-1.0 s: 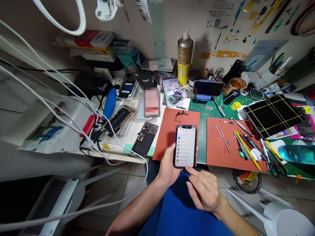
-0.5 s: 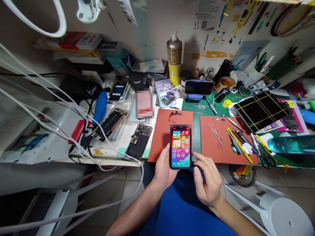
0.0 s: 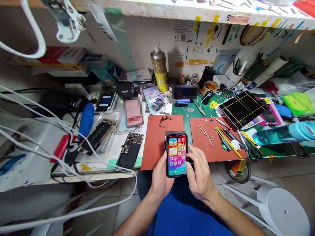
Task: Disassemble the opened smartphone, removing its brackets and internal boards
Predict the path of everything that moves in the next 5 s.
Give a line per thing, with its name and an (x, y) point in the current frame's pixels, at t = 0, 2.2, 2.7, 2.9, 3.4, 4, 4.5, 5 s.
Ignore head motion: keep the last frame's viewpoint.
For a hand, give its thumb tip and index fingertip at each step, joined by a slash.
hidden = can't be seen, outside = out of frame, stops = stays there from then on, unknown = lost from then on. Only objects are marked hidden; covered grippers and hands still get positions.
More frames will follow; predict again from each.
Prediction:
black smartphone with working display: (177, 155) (305, 149) hidden hidden hidden hidden hidden hidden
replacement screen assembly with yellow and green tabs: hidden (172, 149) (172, 149) (172, 149) (172, 149) (170, 152) (163, 162) (165, 165)
right hand: (190, 165)/(185, 157) (306, 152)/(314, 152) unknown

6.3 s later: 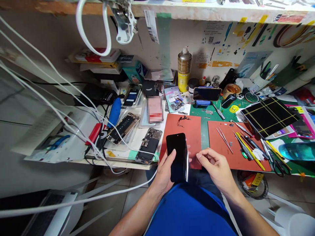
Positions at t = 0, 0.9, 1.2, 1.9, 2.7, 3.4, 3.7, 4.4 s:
replacement screen assembly with yellow and green tabs: (177, 157) (188, 170) (187, 170) (188, 169) (187, 171) (188, 163) (195, 163) (190, 167)
clear plastic protective film: hidden (196, 149) (196, 149) (195, 148) (207, 144) (214, 140) stops
left hand: (176, 149)/(182, 143) (196, 184)/(195, 166) (195, 185)/(198, 167) (195, 184)/(201, 164) (193, 185)/(198, 166) (195, 173)/(195, 155) (199, 175)/(192, 149) (186, 153)/(203, 159)
right hand: (198, 155)/(196, 159) (206, 157)/(205, 152) (204, 158)/(203, 154) (203, 159)/(203, 152) (217, 148)/(218, 146) (212, 160)/(210, 151) (203, 158)/(202, 150) (213, 158)/(213, 153)

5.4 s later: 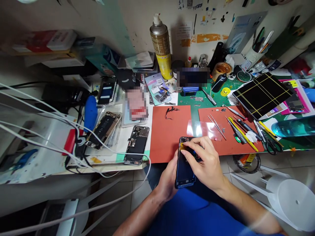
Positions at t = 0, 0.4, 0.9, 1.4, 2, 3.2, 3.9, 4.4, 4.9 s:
replacement screen assembly with yellow and green tabs: (185, 163) (186, 161) (187, 154) (186, 158) (186, 161) (184, 160) (183, 160) (181, 160) (183, 162)
left hand: (178, 152)/(186, 146) (179, 155)/(182, 146) (181, 157)/(186, 145) (179, 155)/(184, 145) (178, 153)/(184, 145) (176, 151)/(185, 144) (174, 154)/(182, 147) stops
right hand: (186, 150)/(182, 145) (186, 148)/(183, 146) (189, 147)/(185, 146) (194, 148)/(189, 147) (197, 147)/(194, 147) (204, 149)/(200, 147) (194, 155)/(191, 156) (191, 157)/(188, 161) (199, 155)/(200, 161)

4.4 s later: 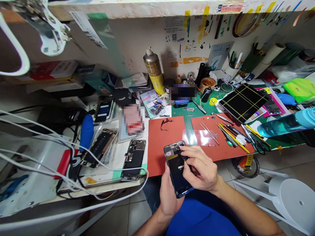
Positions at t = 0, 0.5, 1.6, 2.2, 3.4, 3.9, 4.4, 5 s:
replacement screen assembly with yellow and green tabs: (178, 169) (180, 170) (179, 168) (179, 170) (169, 165) (169, 164) (176, 165) (181, 167)
left hand: (169, 164)/(177, 155) (169, 164)/(180, 156) (167, 166)/(175, 155) (167, 167)/(177, 156) (159, 159)/(172, 153) (159, 157)/(174, 151) (166, 159)/(180, 152) (174, 160)/(181, 152)
right hand: (187, 164)/(183, 168) (194, 161)/(194, 167) (190, 165)/(190, 169) (193, 166)/(193, 172) (205, 129)/(203, 130) (203, 146)/(195, 145) (185, 146)/(185, 142) (187, 147)/(187, 146)

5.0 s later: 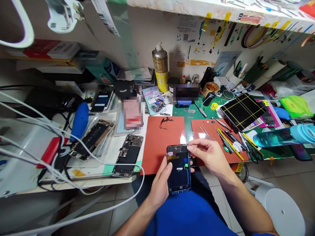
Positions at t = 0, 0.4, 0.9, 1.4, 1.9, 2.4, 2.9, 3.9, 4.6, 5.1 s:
left hand: (172, 161)/(179, 153) (184, 151)/(179, 153) (185, 149)/(179, 155) (185, 150)/(179, 155) (186, 151)/(180, 155) (187, 152)/(181, 156) (170, 153)/(193, 161) (171, 156)/(183, 150) (174, 156)/(187, 156) unknown
right hand: (188, 149)/(187, 147) (187, 150)/(186, 150) (188, 150)/(187, 150) (189, 150)/(187, 150) (187, 150)/(186, 151) (186, 150)/(188, 155) (191, 145)/(190, 148) (181, 158)/(174, 154) (180, 157)/(177, 160) (183, 159)/(176, 161)

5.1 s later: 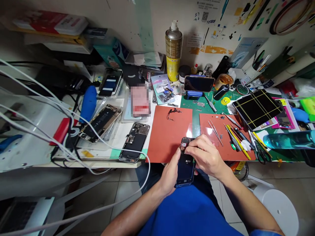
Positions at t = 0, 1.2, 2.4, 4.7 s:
replacement screen assembly with yellow and green tabs: hidden (187, 158) (180, 152) (186, 155)
right hand: (190, 151)/(184, 153) (197, 156)/(189, 155) (195, 165)/(186, 159) (201, 161)/(192, 160)

